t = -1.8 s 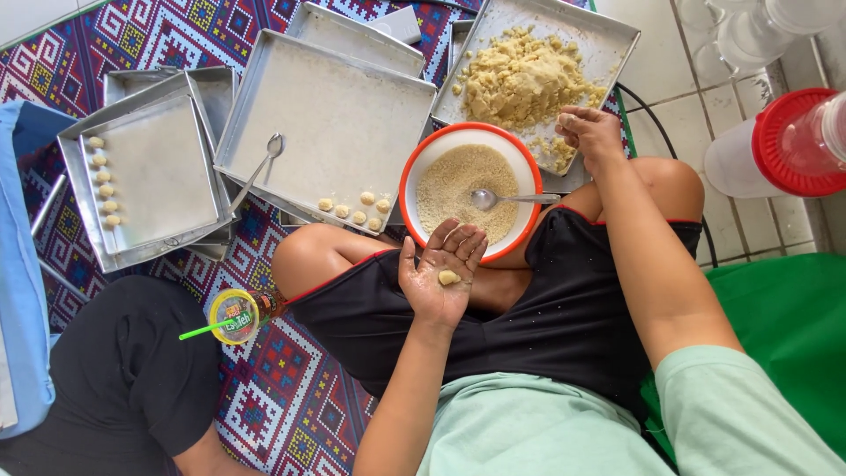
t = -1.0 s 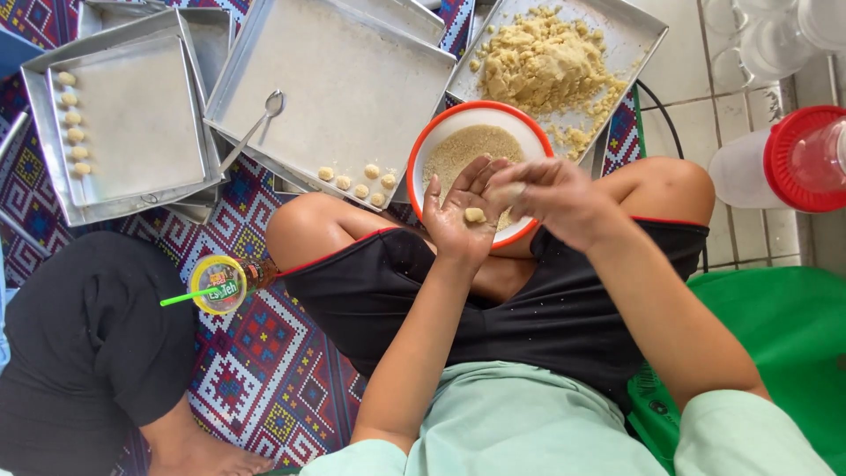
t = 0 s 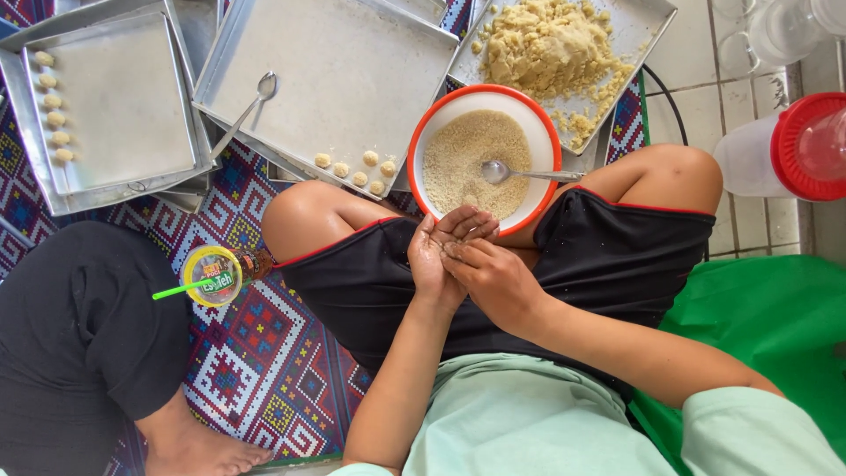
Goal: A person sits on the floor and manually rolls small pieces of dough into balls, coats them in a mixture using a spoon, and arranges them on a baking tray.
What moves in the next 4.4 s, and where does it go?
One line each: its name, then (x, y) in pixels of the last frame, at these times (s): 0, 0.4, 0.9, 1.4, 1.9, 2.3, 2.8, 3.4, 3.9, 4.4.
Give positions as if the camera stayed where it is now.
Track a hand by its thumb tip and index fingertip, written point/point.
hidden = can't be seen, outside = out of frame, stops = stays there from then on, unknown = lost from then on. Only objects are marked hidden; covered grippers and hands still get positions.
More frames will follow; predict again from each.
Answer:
small yellow dough ball: (443, 247) (441, 250) (439, 254) (441, 246) (456, 235) (462, 241) (463, 250) (459, 241) (456, 253) (452, 260)
left hand: (424, 215)/(468, 210) (406, 216)/(450, 209) (406, 219)/(449, 212) (404, 211)/(449, 198) (416, 196)/(469, 179) (421, 195)/(479, 181) (421, 198)/(480, 183) (412, 197)/(472, 175) (409, 199)/(467, 176) (404, 203)/(462, 180)
right hand: (459, 277)/(443, 259) (504, 143)/(499, 138) (499, 145)/(502, 147) (500, 149)/(499, 140) (468, 241)/(460, 232) (468, 242)/(461, 230) (478, 257)/(453, 242) (462, 251)/(451, 228) (454, 259)/(441, 244) (450, 256)/(437, 248)

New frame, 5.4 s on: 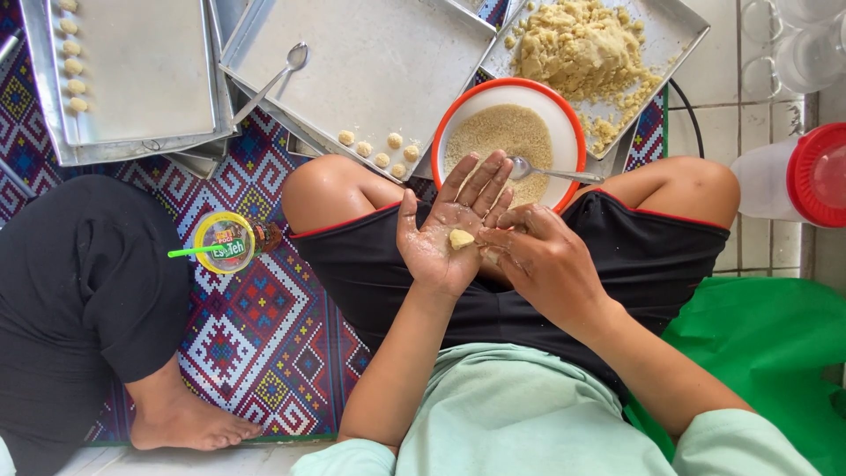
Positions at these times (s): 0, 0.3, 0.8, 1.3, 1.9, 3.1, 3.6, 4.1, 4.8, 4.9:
small yellow dough ball: (460, 238) (469, 252) (474, 266) (468, 263) (472, 273) (485, 274) (489, 273) (491, 277) (490, 290) (490, 291)
left hand: (404, 192)/(470, 154) (417, 197)/(488, 165) (422, 205)/(488, 184) (422, 210)/(485, 193) (428, 207)/(487, 191) (446, 202)/(499, 196) (459, 209)/(508, 198) (460, 208)/(512, 200) (468, 220)/(514, 214) (466, 220)/(513, 214)
right hand: (490, 246)/(486, 238) (468, 256)/(462, 239) (475, 269)/(470, 256) (484, 267)/(457, 254) (469, 279)/(457, 261) (481, 281)/(476, 266) (502, 284)/(482, 269) (497, 288)/(480, 267) (493, 295)/(483, 278) (498, 296)/(481, 275)

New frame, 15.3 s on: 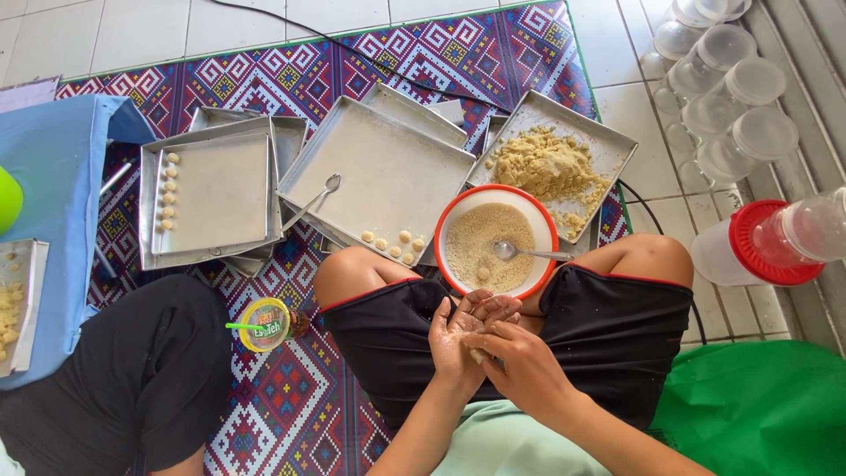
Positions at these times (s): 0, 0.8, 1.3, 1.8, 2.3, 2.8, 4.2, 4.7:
small yellow dough ball: (476, 354) (476, 357) (471, 360) (472, 354) (472, 324) (468, 319) (471, 310) (471, 311)
left hand: (448, 299)/(483, 291) (446, 302)/(483, 294) (440, 302)/(477, 291) (437, 293)/(475, 286) (429, 271)/(477, 263) (426, 265)/(472, 257) (434, 269)/(481, 261) (436, 269)/(482, 262)
right hand: (481, 360)/(467, 343) (479, 360)/(465, 343) (478, 364)/(465, 347) (479, 360)/(467, 343) (473, 331)/(474, 320) (603, 224)/(614, 224) (480, 317)/(475, 309) (483, 316)/(478, 309)

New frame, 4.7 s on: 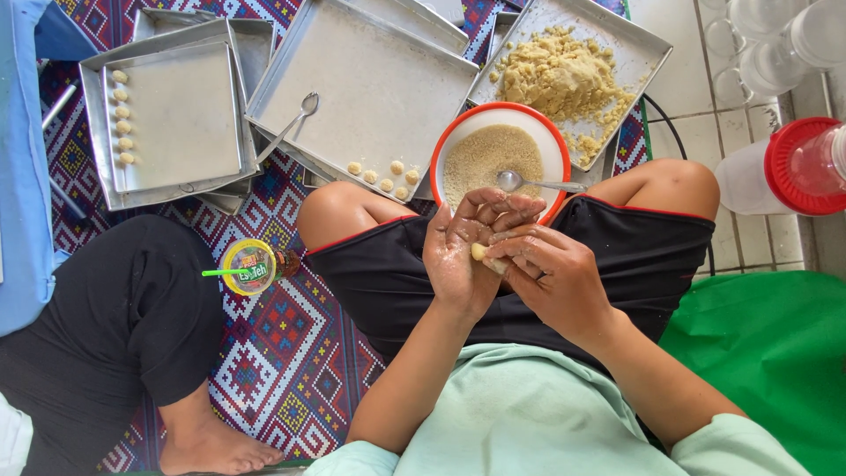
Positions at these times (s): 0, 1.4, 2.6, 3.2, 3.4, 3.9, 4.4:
small yellow dough ball: (480, 251) (479, 256) (471, 272) (475, 281) (474, 280) (476, 279) (468, 297)
left hand: (438, 204)/(492, 195) (440, 207)/(492, 196) (436, 211)/(485, 199) (431, 214)/(479, 201) (432, 214)/(478, 200) (430, 215)/(477, 203) (425, 224)/(466, 206)
right hand: (493, 258)/(488, 250) (489, 259)/(484, 249) (469, 270)/(458, 259) (477, 272)/(467, 260) (475, 280)/(462, 265) (477, 279)/(469, 268) (475, 299)/(456, 265)

